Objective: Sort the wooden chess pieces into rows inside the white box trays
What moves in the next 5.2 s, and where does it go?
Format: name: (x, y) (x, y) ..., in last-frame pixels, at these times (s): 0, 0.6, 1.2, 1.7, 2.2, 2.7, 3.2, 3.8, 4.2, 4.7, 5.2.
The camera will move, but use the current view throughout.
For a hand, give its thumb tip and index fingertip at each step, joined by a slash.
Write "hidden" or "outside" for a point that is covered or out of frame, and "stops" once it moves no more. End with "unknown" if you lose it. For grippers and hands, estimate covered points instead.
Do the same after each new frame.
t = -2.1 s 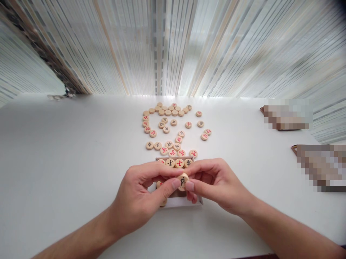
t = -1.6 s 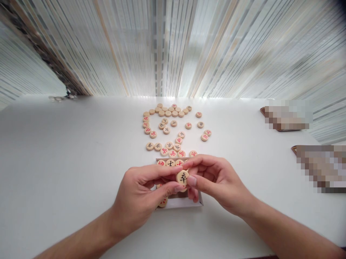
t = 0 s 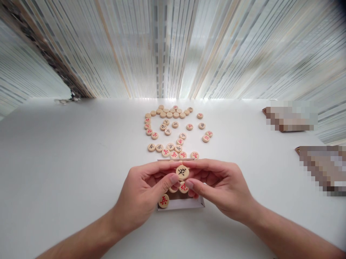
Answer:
round wooden chess piece with black 卒 character: (182, 172) (183, 175) (185, 176) (184, 177) (187, 183) (188, 186) (188, 186) (185, 177) stops
left hand: (181, 175)/(186, 162) (186, 183)/(191, 167) (187, 181)/(197, 165) (183, 181)/(189, 167) (185, 191)/(195, 175) (189, 195)/(198, 176) (189, 195)/(198, 179) (184, 185)/(190, 171) (184, 181)/(188, 164) (187, 183)/(191, 165) (182, 180)/(189, 170)
right hand: (184, 186)/(180, 165) (185, 189)/(182, 170) (190, 177)/(186, 175) (184, 184)/(186, 184) (180, 208)/(186, 186) (184, 189)/(191, 188) (183, 202)/(190, 187) (183, 190)/(181, 180) (185, 179)/(181, 172) (181, 192)/(181, 173) (183, 187)/(183, 176)

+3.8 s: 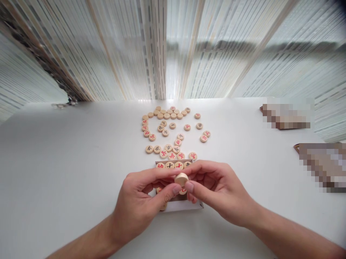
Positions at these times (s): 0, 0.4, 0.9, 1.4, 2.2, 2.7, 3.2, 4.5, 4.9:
round wooden chess piece with black 卒 character: (182, 179) (180, 177) (180, 179) (182, 179) (180, 181) (182, 186) (175, 204) stops
left hand: (181, 187)/(186, 172) (180, 183)/(185, 166) (184, 185)/(188, 167) (179, 182)/(186, 171) (181, 177)/(190, 188) (182, 180)/(192, 191) (159, 159)/(167, 165) (164, 167)/(170, 168) (164, 167)/(170, 170)
right hand: (178, 193)/(178, 182) (181, 181)/(178, 173) (177, 194)/(178, 175) (180, 189)/(179, 178) (184, 185)/(176, 177) (186, 189)/(180, 181) (181, 207)/(173, 207) (177, 220)/(171, 220) (179, 220)/(173, 223)

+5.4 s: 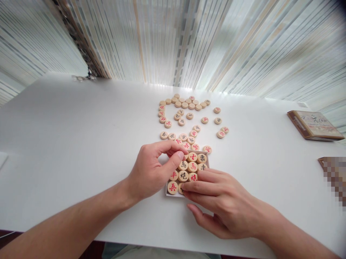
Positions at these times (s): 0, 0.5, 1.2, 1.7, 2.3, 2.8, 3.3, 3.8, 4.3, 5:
round wooden chess piece with black 卒 character: (191, 140) (191, 140) (191, 140) (191, 140) (191, 140) (189, 139) (196, 147) (211, 144) (211, 145) (210, 151)
left hand: (181, 152)/(187, 157) (182, 153)/(187, 158) (182, 154)/(188, 159) (182, 154)/(189, 158) (173, 138)/(177, 142) (170, 137)/(175, 140) (182, 149)/(186, 149) (171, 181)/(196, 181) (173, 180)/(191, 185) (179, 163)/(193, 163)
right hand: (190, 203)/(182, 205) (190, 206)/(185, 205) (190, 204)/(180, 202) (192, 203)/(186, 207) (210, 144)/(205, 147) (187, 138)/(193, 142) (196, 149)/(197, 145) (209, 143)/(210, 141) (206, 149)/(209, 141) (207, 155)/(208, 148)

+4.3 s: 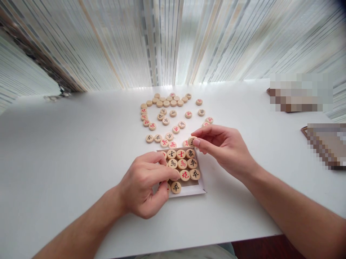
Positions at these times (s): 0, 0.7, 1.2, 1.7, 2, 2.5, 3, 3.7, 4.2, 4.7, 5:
round wooden chess piece with black 卒 character: (192, 141) (190, 148) (180, 167) (179, 163) (183, 165) (189, 170) (185, 169) (181, 161) stops
left hand: (163, 184)/(180, 185) (164, 166)/(177, 163) (182, 168)/(185, 166) (183, 170)/(186, 157) (184, 174)/(188, 159) (184, 179)/(194, 168) (185, 175)/(190, 166) (179, 167)/(182, 156) stops
right hand: (187, 146)/(192, 137) (188, 153)/(190, 145) (180, 174)/(182, 165) (183, 168)/(179, 153) (182, 181)/(177, 157) (183, 189)/(189, 172) (184, 181)/(179, 165) (183, 165)/(178, 155) (184, 165)/(179, 157) (183, 167)/(181, 158) (182, 172)/(179, 155)

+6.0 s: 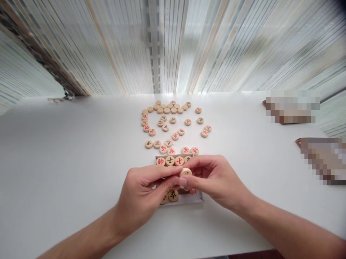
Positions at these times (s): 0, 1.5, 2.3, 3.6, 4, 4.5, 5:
round wooden chess piece with black 卒 character: (185, 175) (180, 171) (181, 169) (180, 171) (185, 182) stops
left hand: (178, 178)/(189, 168) (176, 178)/(185, 171) (177, 172)/(182, 163) (181, 180)/(185, 162) (184, 188)/(191, 177) (188, 194)/(192, 178) (189, 194)/(189, 178)
right hand: (176, 189)/(173, 173) (180, 182)/(178, 165) (184, 169)/(174, 159) (179, 176)/(185, 183) (174, 201)/(187, 185) (177, 187)/(189, 188) (179, 185)/(187, 187)

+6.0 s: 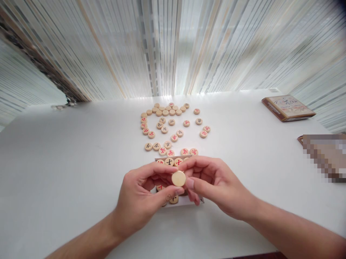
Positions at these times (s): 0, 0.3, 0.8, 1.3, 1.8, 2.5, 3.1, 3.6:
round wooden chess piece with black 卒 character: (178, 178) (178, 175) (181, 179) (179, 181) (172, 199) stops
left hand: (184, 191)/(184, 174) (179, 178)/(186, 179) (180, 179)/(189, 188) (180, 179)/(178, 184) (159, 162)/(163, 168) (162, 167)/(168, 169) stops
right hand: (177, 191)/(179, 178) (177, 183)/(175, 174) (181, 183)/(176, 174) (180, 185)/(175, 179) (180, 201)/(168, 197) (178, 202)/(168, 199) (179, 200)/(173, 205) (180, 199)/(174, 205)

